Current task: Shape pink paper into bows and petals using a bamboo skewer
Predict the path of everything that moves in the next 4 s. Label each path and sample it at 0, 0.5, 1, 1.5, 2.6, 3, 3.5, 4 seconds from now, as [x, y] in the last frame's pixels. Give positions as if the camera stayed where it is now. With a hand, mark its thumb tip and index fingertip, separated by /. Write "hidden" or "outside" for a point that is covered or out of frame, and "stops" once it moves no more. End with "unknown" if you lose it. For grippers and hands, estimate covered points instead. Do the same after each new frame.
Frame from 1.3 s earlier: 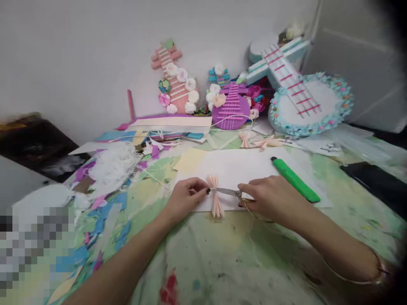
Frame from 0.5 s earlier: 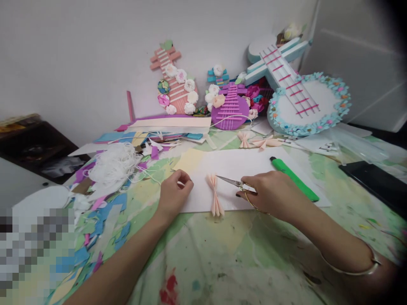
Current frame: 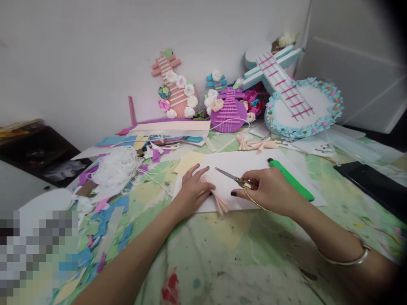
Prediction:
gold-handled scissors: [242, 181] [236, 197] [237, 196] [236, 196] [238, 192] [237, 196] stops
pink folded paper flower: [214, 193] [207, 187] stops
left hand: [207, 189]/[215, 189] [197, 188]/[204, 185] stops
right hand: [234, 189]/[248, 192] [236, 205]/[239, 198] [234, 205]/[239, 198] [232, 207]/[239, 201] [231, 202]/[241, 200] [229, 212]/[239, 206] [227, 210]/[238, 206] [227, 209]/[240, 205]

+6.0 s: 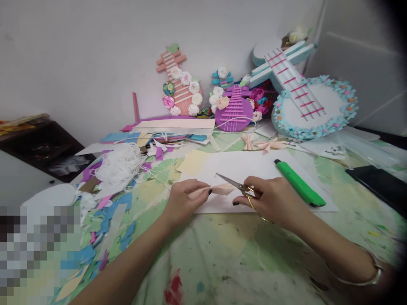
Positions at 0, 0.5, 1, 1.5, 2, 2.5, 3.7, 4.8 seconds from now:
gold-handled scissors: [245, 190] [232, 223] [232, 233] stops
pink folded paper flower: [214, 189] [200, 179] [223, 190] [222, 198] [223, 199] [221, 198] [220, 203] [219, 202]
left hand: [208, 190]/[211, 192] [202, 179]/[202, 185] [216, 191]/[217, 192] [216, 197]/[220, 194] [220, 202]/[225, 200] [218, 199]/[220, 201] [217, 199]/[220, 200] [219, 197]/[220, 194]
right hand: [235, 198]/[248, 195] [249, 226]/[241, 232] [234, 190]/[230, 190] [233, 191]/[229, 193] [228, 195]/[223, 196] [227, 203]/[221, 197] [226, 197]/[226, 201] [227, 198]/[226, 202]

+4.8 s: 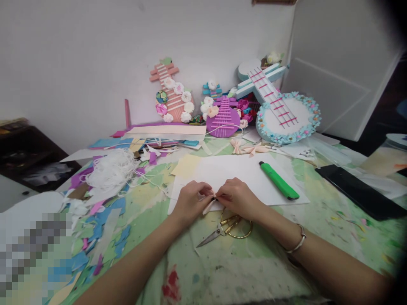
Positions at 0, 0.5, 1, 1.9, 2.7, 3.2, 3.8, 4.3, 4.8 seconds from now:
pink folded paper flower: [212, 201] [212, 202] [215, 199] [215, 199] [216, 196] [216, 195] [215, 191] stops
left hand: [212, 196]/[212, 194] [211, 198]/[213, 199] [214, 200]/[215, 202] [211, 197]/[214, 201] [212, 195]/[214, 198] [212, 195]/[213, 200] [204, 191]/[205, 197] [209, 195]/[209, 186] [208, 193]/[204, 195]
right hand: [219, 197]/[218, 201] [218, 198]/[217, 202] [218, 198]/[216, 200] [219, 198]/[218, 201] [220, 196]/[218, 197] [223, 196]/[219, 198] [227, 189]/[222, 193] [222, 189]/[217, 184] [225, 187]/[221, 192]

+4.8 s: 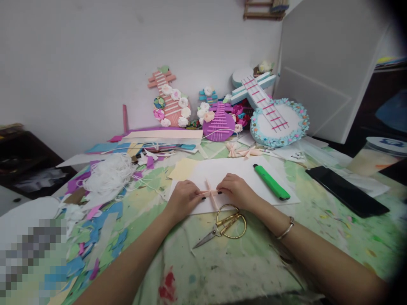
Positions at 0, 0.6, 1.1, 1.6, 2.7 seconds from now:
pink folded paper flower: [211, 192] [212, 193] [205, 187] [191, 182] [180, 187]
pink folded paper flower: [250, 152] [245, 150] [240, 147] [213, 179] [215, 180]
left hand: [204, 195]/[200, 197] [207, 196]/[207, 196] [196, 189]/[199, 189] [177, 180]/[186, 177] [212, 180]/[213, 181]
right hand: [220, 189]/[217, 194] [245, 151]/[249, 147] [246, 150]/[241, 150] [221, 181]/[213, 172] [219, 180]/[215, 181]

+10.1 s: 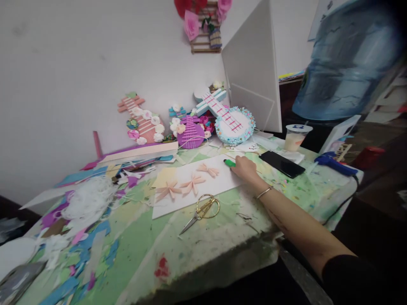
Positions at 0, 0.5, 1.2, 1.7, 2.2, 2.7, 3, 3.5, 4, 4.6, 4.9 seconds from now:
pink folded paper flower: [192, 184] [192, 184] [194, 186] [189, 187] [191, 189] [190, 189] [189, 191] [194, 199] stops
bamboo skewer: hidden [221, 162] [191, 174] [191, 173] [188, 173] [189, 171] [189, 173] [190, 177] [191, 185] [192, 181] [191, 181]
right hand: [235, 166]/[237, 163] [225, 164]/[222, 163] [201, 183]/[197, 183] [195, 184]/[191, 183] [195, 186]/[193, 185] [193, 186]/[196, 184] [193, 187]/[196, 186] [193, 188]/[194, 186] [188, 189]/[195, 192] [192, 189]/[193, 183] [191, 188]/[193, 185]

